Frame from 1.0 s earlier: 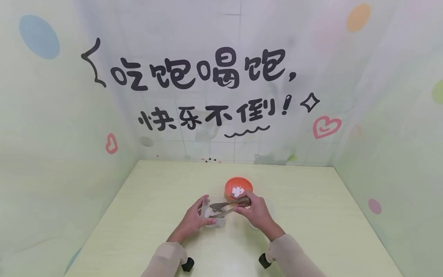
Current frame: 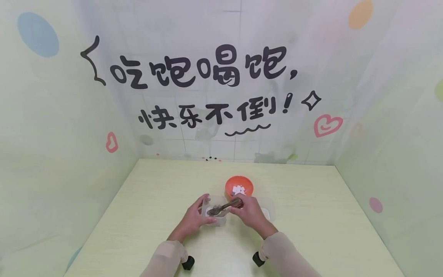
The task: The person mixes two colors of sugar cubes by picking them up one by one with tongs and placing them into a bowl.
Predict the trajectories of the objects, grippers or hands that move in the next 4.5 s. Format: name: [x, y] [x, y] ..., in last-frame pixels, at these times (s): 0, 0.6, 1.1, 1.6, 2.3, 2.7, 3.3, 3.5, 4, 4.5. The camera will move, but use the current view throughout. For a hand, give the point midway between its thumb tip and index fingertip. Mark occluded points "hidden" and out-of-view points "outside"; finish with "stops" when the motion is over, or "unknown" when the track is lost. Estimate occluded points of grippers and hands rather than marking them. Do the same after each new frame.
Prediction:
metal tongs: [226, 206] [226, 206] [228, 203] [233, 199] [244, 191] [250, 189] [253, 188] [252, 189] [244, 193] [234, 200]
brown sugar cube: hidden hidden [212, 209] [215, 203] [225, 191] [233, 189] [233, 195] [233, 195] hidden hidden
right hand: [222, 206] [224, 205] [227, 202] [234, 198] [245, 191] [251, 190] [254, 190] [253, 189] [245, 193] [234, 199]

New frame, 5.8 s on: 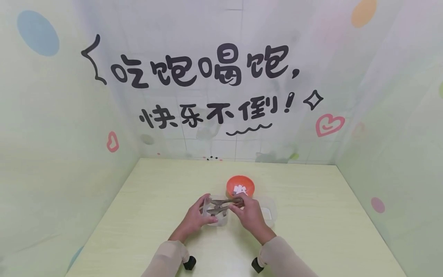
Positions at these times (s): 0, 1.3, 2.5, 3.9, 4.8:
metal tongs: [226, 205] [227, 206] [242, 194] [255, 187] [237, 197]
brown sugar cube: hidden [211, 212] [223, 194] [247, 191] [247, 191]
right hand: [224, 202] [226, 205] [242, 194] [256, 188] [239, 195]

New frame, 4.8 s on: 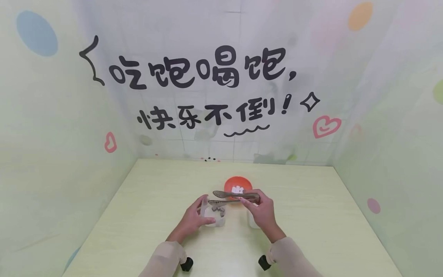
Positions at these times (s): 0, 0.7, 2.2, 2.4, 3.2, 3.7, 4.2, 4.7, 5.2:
metal tongs: [235, 198] [228, 206] [225, 206] [225, 206] [223, 207] [224, 207] [228, 203] [233, 196] [241, 193]
brown sugar cube: hidden hidden hidden hidden hidden [209, 212] [211, 205] [214, 198] [222, 192]
right hand: [237, 196] [228, 203] [222, 204] [221, 204] [220, 205] [222, 206] [227, 201] [234, 195] [242, 193]

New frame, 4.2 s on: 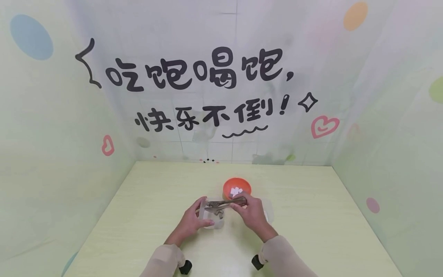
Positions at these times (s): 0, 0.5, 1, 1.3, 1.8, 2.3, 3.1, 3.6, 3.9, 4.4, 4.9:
metal tongs: [226, 204] [231, 198] [239, 194] [243, 194] [248, 193] [249, 191] [232, 203] [228, 206] [227, 206] stops
brown sugar cube: [209, 207] [213, 199] [220, 193] [225, 193] [230, 190] [231, 191] [232, 194] [232, 194] [232, 194] hidden hidden
right hand: [225, 203] [232, 196] [240, 194] [244, 195] [248, 193] [249, 192] [234, 201] [230, 204] [225, 203] [220, 205] [220, 205]

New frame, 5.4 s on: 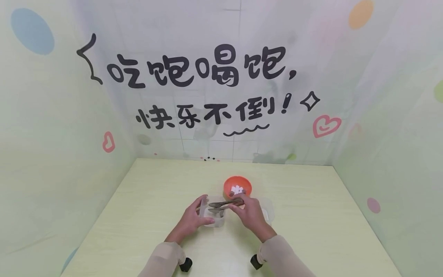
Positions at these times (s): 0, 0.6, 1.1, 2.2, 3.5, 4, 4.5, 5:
metal tongs: [226, 203] [229, 199] [234, 196] [247, 191] [231, 198] [229, 202] [227, 201] [225, 204]
brown sugar cube: [213, 207] [213, 201] [217, 197] [230, 191] hidden hidden hidden hidden
right hand: [222, 203] [229, 198] [233, 196] [245, 191] [235, 193] [230, 196] [227, 197] [223, 200]

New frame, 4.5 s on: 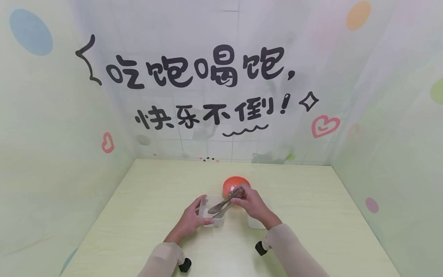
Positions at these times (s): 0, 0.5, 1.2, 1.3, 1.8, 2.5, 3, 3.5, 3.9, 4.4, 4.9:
metal tongs: [226, 202] [224, 204] [224, 203] [224, 204] [225, 202] [224, 205] [225, 203] [227, 200] [230, 196] [235, 192] [240, 189]
brown sugar cube: hidden hidden hidden hidden hidden [211, 214] [210, 212] [211, 207] [213, 202] [217, 195] [222, 191]
right hand: [226, 197] [222, 200] [223, 200] [223, 200] [223, 200] [221, 203] [223, 200] [226, 197] [231, 193] [237, 189] [241, 188]

